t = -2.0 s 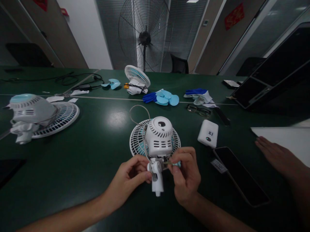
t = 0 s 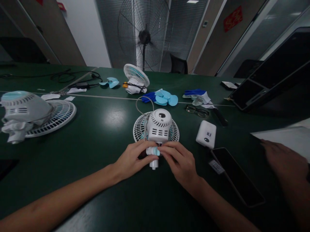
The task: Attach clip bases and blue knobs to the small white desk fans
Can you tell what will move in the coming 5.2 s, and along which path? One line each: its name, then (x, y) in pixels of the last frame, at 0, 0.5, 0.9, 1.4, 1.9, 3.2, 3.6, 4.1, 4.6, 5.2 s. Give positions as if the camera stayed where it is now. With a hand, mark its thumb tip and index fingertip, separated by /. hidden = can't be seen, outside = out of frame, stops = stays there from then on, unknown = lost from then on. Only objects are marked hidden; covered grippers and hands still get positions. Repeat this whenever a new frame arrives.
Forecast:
right hand: (164, 152)/(159, 149) (163, 154)/(159, 148) (163, 155)/(160, 154) (164, 151)/(162, 153) (161, 153)/(161, 159) (162, 157)/(159, 151) (162, 157)/(159, 151) (162, 155)/(161, 155) (164, 149)/(166, 159) (163, 159)/(160, 155)

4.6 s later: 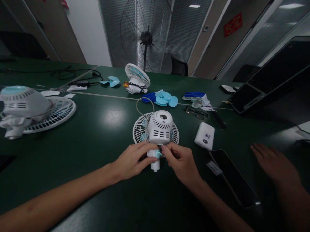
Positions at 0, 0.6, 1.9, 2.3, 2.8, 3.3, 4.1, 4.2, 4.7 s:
right hand: (164, 149)/(166, 159) (163, 159)/(160, 154) (162, 158)/(159, 152) (163, 154)/(164, 159) (161, 152)/(163, 160) (161, 153)/(163, 157) (161, 156)/(161, 156) (162, 152)/(164, 160) (162, 157)/(160, 155)

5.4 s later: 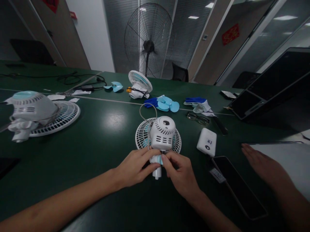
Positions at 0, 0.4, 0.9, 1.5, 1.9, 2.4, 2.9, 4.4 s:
right hand: (163, 156)/(166, 168) (164, 158)/(165, 165) (163, 162)/(164, 165) (162, 159)/(164, 164) (163, 161)/(163, 161) (163, 161)/(162, 161) (163, 160)/(163, 162) (163, 158)/(166, 165)

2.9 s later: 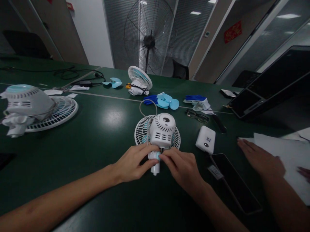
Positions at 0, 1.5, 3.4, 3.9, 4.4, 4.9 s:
small white desk fan head with plain white motor back: (160, 131) (162, 132) (126, 100) stops
white plastic hinge bracket: (155, 164) (157, 165) (133, 108) stops
light blue knob bolt: (158, 155) (158, 156) (134, 104) stops
small white desk fan head with blue motor cap: (36, 108) (36, 108) (36, 108) (38, 109) (39, 110) (83, 130)
white plastic hinge bracket: (16, 130) (16, 130) hidden hidden (36, 139) (77, 161)
right hand: (162, 156)/(161, 158) (162, 154)/(164, 161) (160, 154)/(161, 166) (160, 155)/(161, 167) (159, 155)/(161, 167) (157, 156)/(157, 164)

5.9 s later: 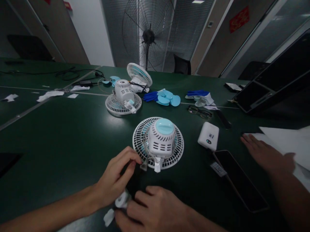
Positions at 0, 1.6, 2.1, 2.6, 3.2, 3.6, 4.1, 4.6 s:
white plastic hinge bracket: (123, 200) (125, 170) (135, 176) (131, 169) (134, 163) (135, 161) (135, 164) (137, 164)
white knob bolt: hidden (165, 160) (162, 169) (154, 171) (152, 166) (148, 165) (145, 160) (147, 161)
left hand: (132, 161)/(138, 167) (123, 168)/(129, 161) (126, 190)/(138, 199) (125, 184)/(128, 191) (126, 179)/(136, 181) (126, 176)/(137, 181) (126, 178)/(139, 178) (134, 164)/(138, 156)
right hand: outside/(119, 214) (159, 162)/(160, 160) (148, 173)/(158, 166) (142, 178)/(150, 168) (149, 169)/(149, 162) (148, 171)/(145, 158) (149, 166)/(148, 166) (151, 169)/(146, 164)

